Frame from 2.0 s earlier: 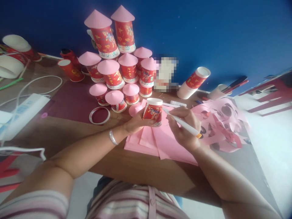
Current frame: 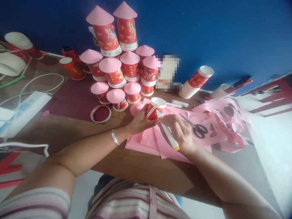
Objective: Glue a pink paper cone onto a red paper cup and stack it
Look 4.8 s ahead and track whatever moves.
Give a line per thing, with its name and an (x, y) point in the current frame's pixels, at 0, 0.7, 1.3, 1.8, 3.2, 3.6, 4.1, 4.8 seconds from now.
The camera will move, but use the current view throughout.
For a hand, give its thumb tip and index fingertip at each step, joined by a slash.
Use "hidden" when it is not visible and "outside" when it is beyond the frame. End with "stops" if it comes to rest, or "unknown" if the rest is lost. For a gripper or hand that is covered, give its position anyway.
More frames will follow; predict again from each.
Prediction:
white craft knife with orange end: (168, 133) (166, 135) (166, 135) (172, 134) (183, 129) (182, 130) (174, 138) (169, 136)
left hand: (161, 122)/(156, 110) (163, 121)/(157, 109) (162, 121)/(157, 108) (158, 119)/(156, 111) (157, 119)/(158, 113) (156, 119)/(158, 114) (160, 120)/(158, 109) (161, 123)/(159, 110)
right hand: (162, 124)/(157, 119) (161, 126)/(155, 123) (161, 126)/(156, 124) (164, 124)/(159, 121) (168, 118)/(168, 118) (169, 119)/(168, 120) (166, 125)/(161, 123) (161, 126)/(156, 123)

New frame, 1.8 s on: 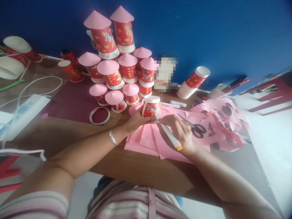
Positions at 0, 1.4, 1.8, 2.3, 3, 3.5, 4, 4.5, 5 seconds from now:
white craft knife with orange end: (170, 134) (180, 129) (179, 130) (172, 138) (167, 137) (173, 134) (178, 128) (177, 133) (176, 133)
right hand: (162, 124)/(157, 121) (165, 118)/(165, 119) (166, 119)/(165, 120) (164, 125)/(158, 124) (159, 126)/(154, 123) (164, 123)/(159, 121) (167, 118)/(165, 119) (166, 121)/(162, 119) (165, 120)/(161, 120)

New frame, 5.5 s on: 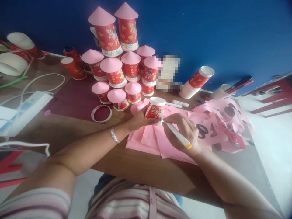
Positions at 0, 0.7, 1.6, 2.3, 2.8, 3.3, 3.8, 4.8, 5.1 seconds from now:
small red paper cup: (155, 109) (155, 109) (155, 109) (155, 109) (152, 104) (155, 105) (156, 107) stops
white craft knife with orange end: (178, 134) (178, 135) (178, 136) (178, 135) (167, 122) (173, 116) (175, 114) (189, 114) (192, 118)
left hand: (160, 121)/(160, 109) (161, 120)/(159, 110) (161, 120)/(159, 108) (161, 119)/(159, 107) (162, 115)/(156, 105) (163, 116)/(158, 102) (162, 121)/(152, 104) (162, 121)/(162, 109) (159, 120)/(161, 109)
right hand: (167, 122)/(164, 123) (167, 123)/(164, 125) (166, 123)/(163, 123) (166, 123)/(163, 123) (160, 120)/(159, 113) (164, 114)/(165, 108) (162, 114)/(169, 106) (179, 107)/(178, 102) (180, 110)/(175, 106)

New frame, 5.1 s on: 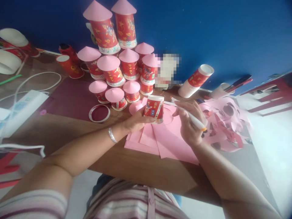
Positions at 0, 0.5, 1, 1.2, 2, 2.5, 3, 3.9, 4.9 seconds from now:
white craft knife with orange end: (192, 117) (181, 138) (178, 135) (177, 135) (177, 133) (176, 133) stops
left hand: (158, 119)/(161, 109) (161, 121)/(156, 107) (164, 122)/(155, 107) (163, 122)/(155, 107) (163, 121)/(156, 106) (163, 120)/(156, 107) (164, 122)/(156, 107) (163, 121)/(156, 107) (163, 124)/(156, 107)
right hand: (179, 109)/(174, 105) (167, 124)/(167, 127) (167, 123)/(165, 126) (167, 123)/(164, 126) (166, 122)/(165, 124) stops

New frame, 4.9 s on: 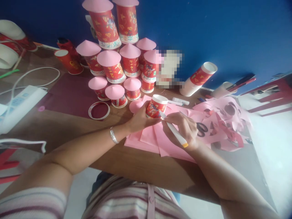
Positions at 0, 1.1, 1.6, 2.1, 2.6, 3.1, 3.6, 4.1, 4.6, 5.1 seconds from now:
white craft knife with orange end: (175, 131) (175, 132) (175, 132) (178, 132) (176, 133) (178, 132) (176, 134) (172, 136) (175, 136) (173, 135)
left hand: (164, 122)/(157, 105) (163, 119)/(156, 105) (164, 120)/(157, 104) (160, 117)/(157, 105) (158, 112)/(159, 102) (158, 110)/(157, 104) (158, 112)/(158, 109) (159, 115)/(158, 107) stops
right hand: (165, 121)/(165, 122) (165, 121)/(163, 123) (165, 121)/(164, 124) (166, 121)/(166, 121) (165, 121)/(165, 121) (164, 121)/(165, 120) (163, 123)/(162, 123) (160, 127)/(159, 126) (165, 123)/(161, 124) (163, 124)/(160, 124)

